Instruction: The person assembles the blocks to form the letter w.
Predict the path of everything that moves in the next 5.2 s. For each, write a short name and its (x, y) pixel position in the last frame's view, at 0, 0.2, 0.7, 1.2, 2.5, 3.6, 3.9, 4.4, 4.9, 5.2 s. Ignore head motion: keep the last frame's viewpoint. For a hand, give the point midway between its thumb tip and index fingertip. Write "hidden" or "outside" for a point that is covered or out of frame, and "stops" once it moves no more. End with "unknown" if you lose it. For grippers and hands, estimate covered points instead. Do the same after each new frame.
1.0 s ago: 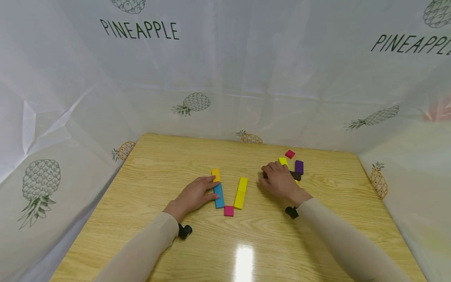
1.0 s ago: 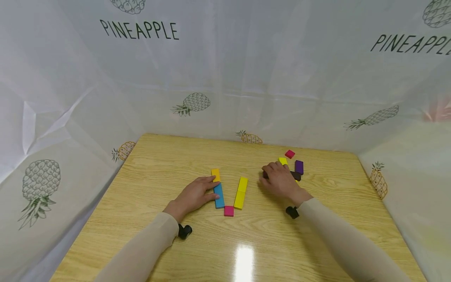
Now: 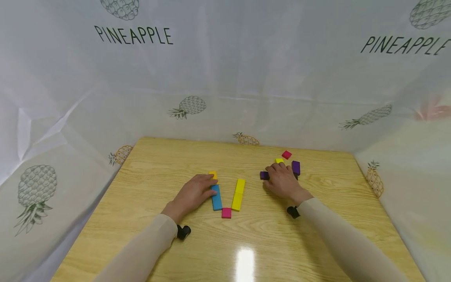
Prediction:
small purple square block: (264, 175) (264, 175) (264, 175) (264, 175) (264, 175) (251, 176) stops
left hand: (219, 190) (228, 192) (241, 197) stops
right hand: (268, 177) (268, 177) (268, 178) (268, 177) (269, 177) (256, 178) (254, 178) unknown

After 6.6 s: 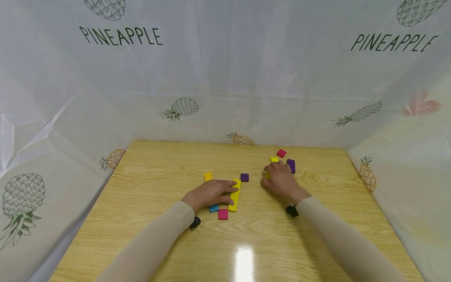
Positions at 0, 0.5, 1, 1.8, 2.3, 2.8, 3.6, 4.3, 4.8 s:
short yellow rectangular block: (275, 161) (275, 161) (275, 161) (274, 163) (275, 163) (270, 161) (262, 181) (255, 189) (254, 187)
long yellow block: (278, 178) (272, 176) (282, 175) (291, 180) stops
right hand: (265, 176) (275, 178) (286, 175) (276, 164) (276, 165) (273, 163) (265, 183) (258, 192) (257, 191)

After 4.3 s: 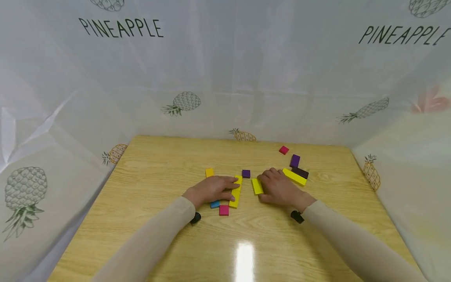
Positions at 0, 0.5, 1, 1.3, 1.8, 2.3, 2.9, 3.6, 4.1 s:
right hand: (260, 189) (259, 188) (259, 187) (259, 187) (258, 187) (258, 187) (268, 174) (298, 161) (301, 162)

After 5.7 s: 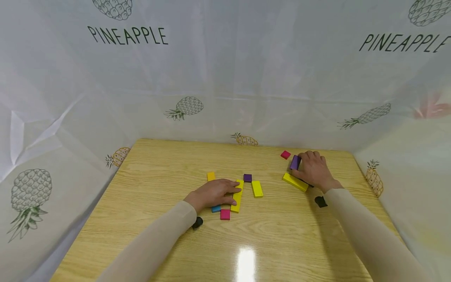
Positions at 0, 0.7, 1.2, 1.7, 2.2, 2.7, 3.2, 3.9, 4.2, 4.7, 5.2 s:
purple rectangular block: (295, 163) (290, 167) (281, 184) (268, 210) (265, 210) (263, 208) stops
right hand: (299, 165) (295, 170) (285, 186) (271, 212) (267, 213) (264, 210) (264, 210) (264, 209) (264, 209) (264, 209) (266, 206)

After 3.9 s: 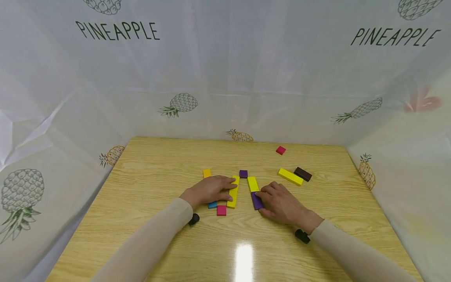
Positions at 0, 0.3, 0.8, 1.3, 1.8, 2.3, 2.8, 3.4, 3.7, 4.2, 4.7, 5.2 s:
right hand: (260, 204) (259, 205) (260, 205) (261, 201) (271, 187) (274, 188) (277, 179) (279, 170) (285, 158) (285, 153) (286, 153) (288, 156)

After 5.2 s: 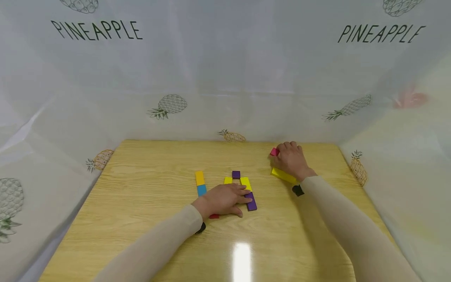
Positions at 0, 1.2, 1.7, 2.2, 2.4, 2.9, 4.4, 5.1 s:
small pink square block: (274, 152) (273, 197) (267, 206) (264, 209) (262, 212) stops
right hand: (280, 156) (277, 201) (271, 209) (267, 213) (265, 216) (264, 216) (276, 191) (294, 181)

